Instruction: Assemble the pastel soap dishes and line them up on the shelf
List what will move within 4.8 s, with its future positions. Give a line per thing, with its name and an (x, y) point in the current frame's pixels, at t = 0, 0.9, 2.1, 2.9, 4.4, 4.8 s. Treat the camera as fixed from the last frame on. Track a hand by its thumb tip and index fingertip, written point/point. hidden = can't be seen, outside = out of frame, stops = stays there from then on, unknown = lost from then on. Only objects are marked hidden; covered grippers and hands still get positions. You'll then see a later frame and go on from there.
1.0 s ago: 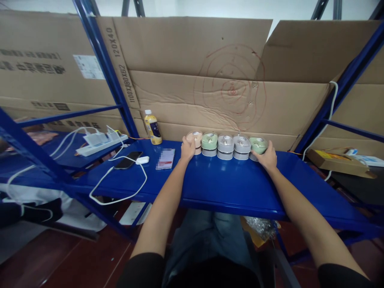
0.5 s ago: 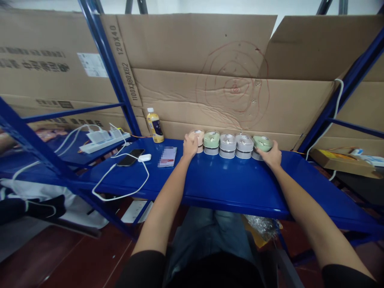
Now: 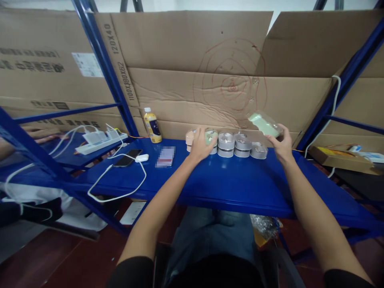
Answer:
green soap dish with clear lid: (265, 126) (224, 166) (219, 155) (226, 166) (275, 152) (275, 152)
gray soap dish with clear lid: (259, 150) (259, 150) (259, 150) (259, 150) (258, 151) (267, 169)
left hand: (215, 137)/(209, 128) (224, 180)/(224, 154) (215, 158)/(215, 158) (227, 179)/(223, 152) (223, 174)/(222, 165) (224, 175)/(223, 163)
right hand: (265, 136)/(275, 126) (222, 178)/(221, 154) (242, 156)/(242, 151) (223, 175)/(219, 156) (253, 156)/(256, 146) (257, 166)/(268, 158)

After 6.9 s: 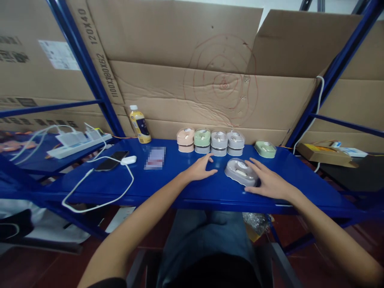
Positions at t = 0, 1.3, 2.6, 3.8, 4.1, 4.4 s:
gray soap dish with clear lid: (241, 172) (252, 149) stops
gray soap dish with clear lid: (236, 140) (234, 139) (217, 166) (219, 164) (219, 166) (234, 172)
right hand: (245, 188)/(242, 162) (229, 143)/(239, 137) (223, 162)/(221, 148) (219, 175)/(213, 154) (219, 177)/(212, 156) (237, 186)/(232, 161)

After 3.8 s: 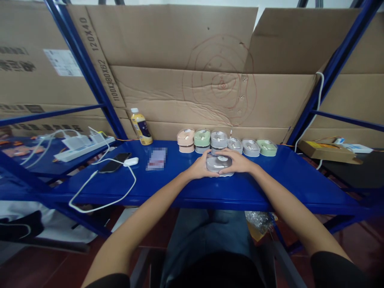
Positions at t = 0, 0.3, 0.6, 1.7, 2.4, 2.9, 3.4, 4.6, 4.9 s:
gray soap dish with clear lid: (219, 163) (218, 165) (234, 171) (269, 141) stops
gray soap dish with clear lid: (235, 146) (235, 146) (235, 146) (235, 146) (237, 164) (219, 168) (219, 150) (238, 169) (235, 150)
left hand: (219, 177)/(214, 150) (219, 178)/(214, 152) (218, 175)/(215, 157) (217, 171)/(215, 160) (218, 178)/(216, 156) (217, 178)/(219, 160) (211, 159)/(212, 155) (214, 168)/(214, 156) (214, 168)/(214, 158)
right hand: (220, 174)/(213, 153) (219, 177)/(212, 156) (237, 185)/(232, 160) (248, 140)/(256, 132) (228, 169)/(235, 154) (235, 162)/(228, 149) (247, 148)/(241, 141) (239, 182)/(240, 159) (233, 156)/(240, 147)

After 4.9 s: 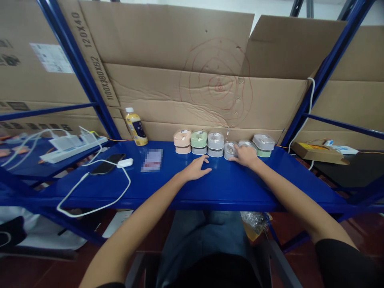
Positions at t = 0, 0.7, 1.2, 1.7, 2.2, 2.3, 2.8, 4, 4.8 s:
gray soap dish with clear lid: (215, 141) (215, 140) (217, 164) (216, 166) (210, 148) (212, 151) (217, 167) (246, 141) (248, 142)
left hand: (211, 169)/(211, 159) (211, 169)/(210, 159) (211, 176)/(210, 153) (213, 177)/(214, 155) (206, 156)/(207, 153) (207, 159)/(208, 155) (215, 180)/(212, 153) (213, 173)/(212, 161) (210, 164)/(205, 151)
right hand: (229, 158)/(236, 148) (212, 141)/(222, 135) (226, 174)/(217, 155) (220, 169)/(216, 152) (234, 147)/(233, 141) (232, 149)/(232, 141) (219, 178)/(211, 157) (240, 141)/(251, 138) (209, 166)/(213, 155)

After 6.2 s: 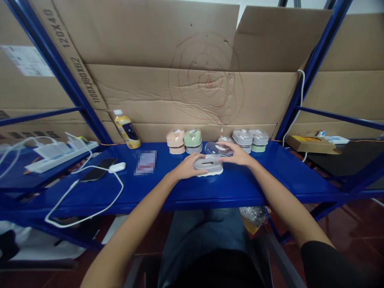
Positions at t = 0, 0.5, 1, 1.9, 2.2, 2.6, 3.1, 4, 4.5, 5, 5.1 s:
gray soap dish with clear lid: (209, 164) (209, 164) (209, 165) (206, 151) (204, 146) (209, 145) stops
green soap dish with clear lid: (193, 138) (193, 138) (193, 138) (193, 138) (193, 138) (192, 138) (202, 132) (207, 164) (204, 148) (205, 150) (208, 159)
left hand: (208, 172)/(207, 157) (209, 178)/(205, 150) (209, 178)/(206, 150) (197, 157)/(196, 149) (193, 152)/(191, 147) (186, 149)/(184, 146) (186, 143)/(180, 142) (207, 174)/(205, 151) (200, 156)/(202, 153) (202, 159)/(202, 154) (206, 166)/(207, 158)
right hand: (218, 159)/(215, 144) (211, 173)/(204, 156) (210, 173)/(205, 157) (201, 158)/(211, 147) (200, 149)/(210, 139) (194, 147)/(193, 134) (210, 139)/(208, 126) (210, 163)/(208, 149) (223, 142)/(223, 136) (221, 146)/(219, 134) (217, 154)/(215, 139)

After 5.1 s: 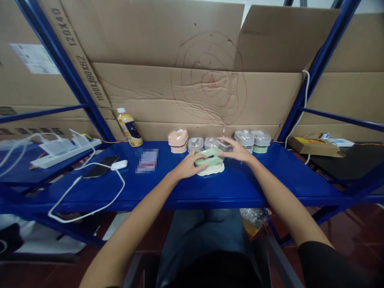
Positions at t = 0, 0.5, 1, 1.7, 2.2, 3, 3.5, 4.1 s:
green soap dish with clear lid: (209, 158) (211, 162) (212, 163) (209, 164) (207, 164) (218, 142) (226, 137) (226, 137)
gray soap dish with clear lid: (196, 144) (196, 144) (196, 144) (196, 144) (196, 144) (196, 144) (194, 146) (201, 160)
left hand: (207, 166)/(208, 158) (210, 176)/(204, 147) (211, 177)/(207, 148) (208, 176)/(206, 152) (206, 176)/(203, 150) (201, 158)/(197, 143) (203, 157)/(203, 146) (204, 170)/(203, 154)
right hand: (219, 154)/(216, 139) (212, 171)/(206, 153) (212, 172)/(206, 155) (214, 176)/(205, 154) (210, 175)/(205, 155) (217, 151)/(222, 135) (217, 142)/(231, 132) (219, 151)/(225, 139)

